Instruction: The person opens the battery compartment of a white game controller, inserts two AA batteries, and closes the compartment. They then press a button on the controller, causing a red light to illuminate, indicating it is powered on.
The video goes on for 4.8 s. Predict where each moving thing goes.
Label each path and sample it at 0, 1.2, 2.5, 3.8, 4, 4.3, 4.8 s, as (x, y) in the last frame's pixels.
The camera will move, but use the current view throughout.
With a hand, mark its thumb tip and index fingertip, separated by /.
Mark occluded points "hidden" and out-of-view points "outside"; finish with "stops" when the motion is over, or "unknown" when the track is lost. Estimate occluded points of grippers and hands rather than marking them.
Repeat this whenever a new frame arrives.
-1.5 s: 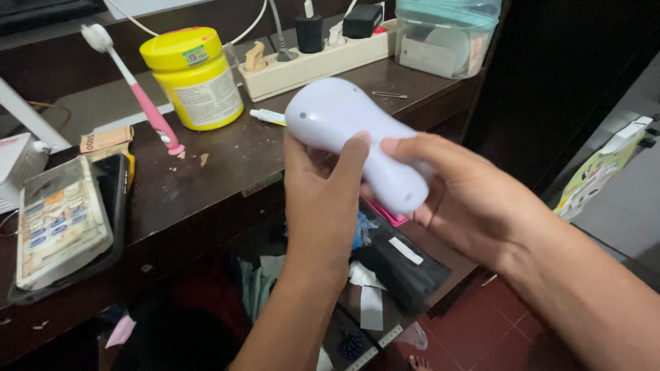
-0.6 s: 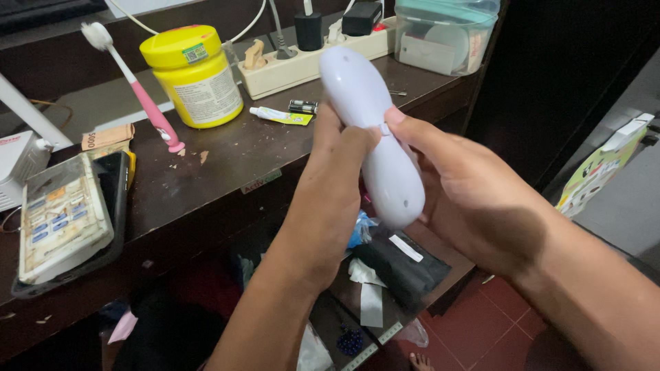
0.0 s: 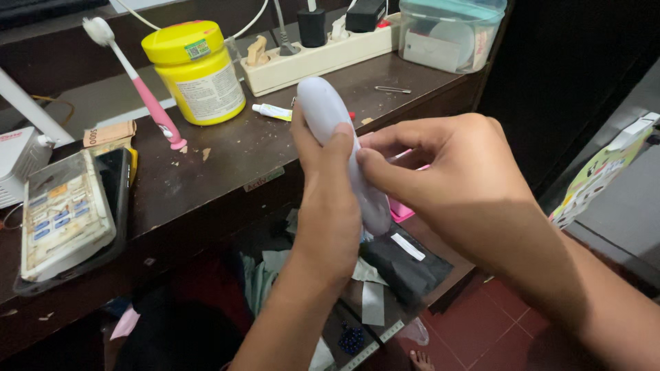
white game controller: (345, 153) (479, 119) (472, 141) (497, 153) (498, 154) (494, 155) (492, 157)
left hand: (339, 129)/(316, 87) (498, 107)/(483, 69) (455, 157)/(412, 35) (456, 141)/(437, 133) (458, 141)/(439, 136) stops
right hand: (367, 162)/(361, 152) (518, 114)/(481, 123) (549, 147)/(506, 158) (478, 163)/(501, 142) (476, 159)/(484, 148) (475, 160)/(486, 145) (472, 163)/(498, 148)

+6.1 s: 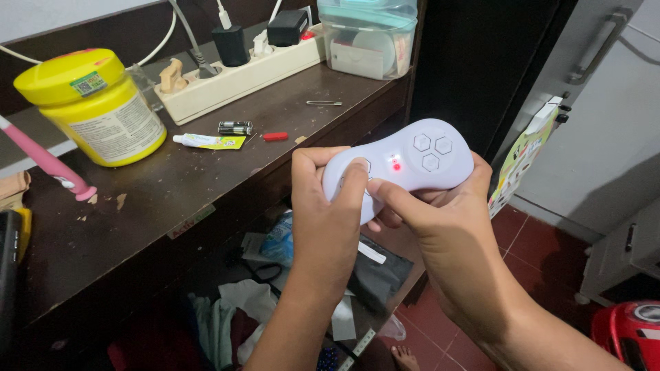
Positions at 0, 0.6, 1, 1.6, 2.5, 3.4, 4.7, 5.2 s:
white game controller: (397, 168) (398, 167) (379, 162) (374, 171) (342, 90) (315, 56) (319, 55) (320, 54)
left hand: (360, 161)/(345, 157) (361, 159)/(345, 156) (298, 124)/(341, 146) (283, 132)/(337, 148) (243, 96)/(236, 83) (269, 78)/(266, 72) (278, 77)/(273, 69) (283, 66)/(270, 69)
right hand: (372, 178)/(383, 168) (378, 178)/(403, 159) (442, 146)/(409, 155) (439, 156)/(400, 170) (381, 84)/(378, 74) (343, 50)/(334, 33) (349, 48)/(340, 35) (351, 45)/(339, 33)

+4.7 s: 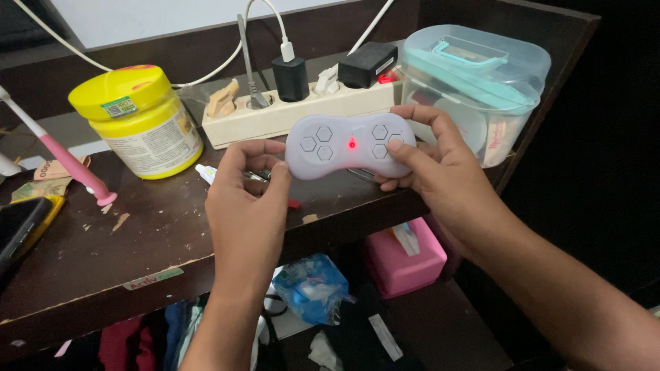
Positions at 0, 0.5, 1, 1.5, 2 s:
white game controller: (352, 145) (353, 144) (356, 147) (355, 148) (331, 127)
left hand: (286, 166)/(285, 152) (295, 155)/(282, 151) (345, 168)/(311, 113) (345, 170)/(310, 117) (255, 170)/(231, 137)
right hand: (395, 144)/(396, 118) (398, 142)/(396, 116) (398, 143)/(399, 115) (397, 142)/(397, 115) (359, 117)/(361, 95)

